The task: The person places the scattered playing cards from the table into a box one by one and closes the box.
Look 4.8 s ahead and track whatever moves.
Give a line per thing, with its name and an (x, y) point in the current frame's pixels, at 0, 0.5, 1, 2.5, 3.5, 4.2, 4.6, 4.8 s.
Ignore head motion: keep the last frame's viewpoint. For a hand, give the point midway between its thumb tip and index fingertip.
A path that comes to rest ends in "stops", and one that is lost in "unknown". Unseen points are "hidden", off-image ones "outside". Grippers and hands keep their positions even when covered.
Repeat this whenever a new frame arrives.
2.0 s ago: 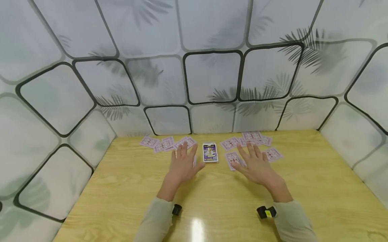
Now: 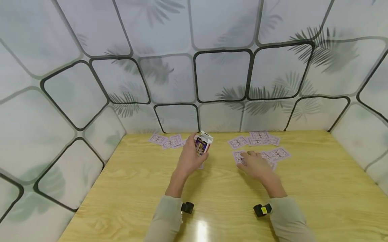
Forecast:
purple playing card box: (202, 145) (198, 145) (195, 144) (197, 145) (205, 146) (210, 149) stops
pink-backed playing card: (241, 158) (239, 163) (241, 166) (240, 172) (244, 140) (240, 136) (233, 143) (231, 145)
left hand: (202, 143) (197, 143) (195, 142) (198, 144) (205, 145) (210, 150) stops
right hand: (240, 160) (242, 171) (246, 170) (245, 175) (253, 141) (247, 140) (241, 142) (239, 144)

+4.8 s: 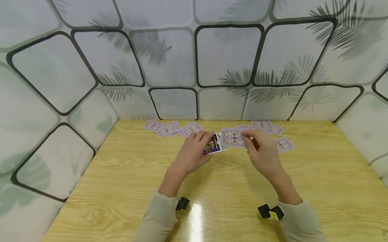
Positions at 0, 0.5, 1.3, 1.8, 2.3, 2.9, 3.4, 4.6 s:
purple playing card box: (211, 144) (211, 144) (209, 146) (214, 147) (216, 147) (219, 148) (220, 148) hidden
pink-backed playing card: (234, 138) (235, 142) (232, 146) (235, 144) (234, 143) (233, 145) (230, 145) hidden
left hand: (213, 143) (212, 144) (212, 147) (216, 148) (218, 148) (220, 149) (222, 149) unknown
right hand: (242, 137) (242, 141) (241, 145) (244, 140) (243, 137) (239, 142) (236, 142) (234, 143)

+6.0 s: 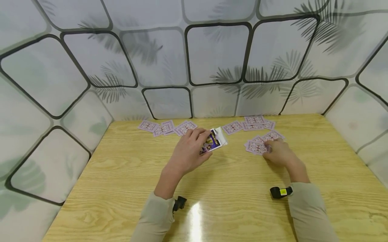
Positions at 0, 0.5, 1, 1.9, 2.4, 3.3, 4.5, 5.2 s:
pink-backed playing card: (257, 147) (258, 149) (258, 150) (261, 151) (258, 146) (253, 135) (235, 136) (232, 137)
right hand: (264, 149) (264, 152) (264, 153) (267, 150) (265, 139) (263, 126) (246, 132) (243, 133)

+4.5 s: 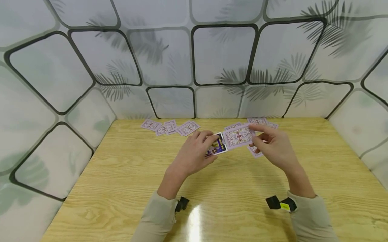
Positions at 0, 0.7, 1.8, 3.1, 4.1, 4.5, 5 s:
pink-backed playing card: (239, 136) (236, 138) (231, 140) (227, 140) (226, 141) hidden hidden
right hand: (250, 133) (247, 134) (239, 136) (233, 137) (230, 140) (227, 142) (238, 136)

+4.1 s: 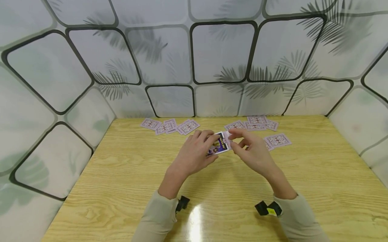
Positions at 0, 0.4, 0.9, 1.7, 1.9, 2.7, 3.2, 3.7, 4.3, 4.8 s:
purple playing card box: (216, 143) (216, 143) (215, 141) (206, 132) (206, 132) (208, 136) (209, 136) (210, 136) (213, 136) (217, 138)
pink-backed playing card: (262, 145) (262, 145) (258, 148) (254, 151) (254, 151) (256, 162) (256, 161) (258, 154) (267, 116) (247, 128)
left hand: (218, 146) (218, 146) (215, 142) (206, 131) (207, 132) (208, 136) (210, 137) (211, 137) (214, 139) (218, 142)
right hand: (230, 139) (227, 140) (237, 134) (254, 155) (256, 151) (258, 165) (260, 162) (261, 152) (276, 120) (259, 123)

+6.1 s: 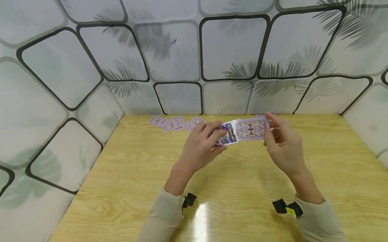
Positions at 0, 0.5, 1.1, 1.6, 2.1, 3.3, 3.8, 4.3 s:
pink-backed playing card: (252, 129) (250, 129) (246, 131) (242, 131) (238, 131) hidden hidden hidden
right hand: (265, 123) (265, 123) (258, 127) (253, 129) (247, 134) (238, 140) (240, 140) (253, 134)

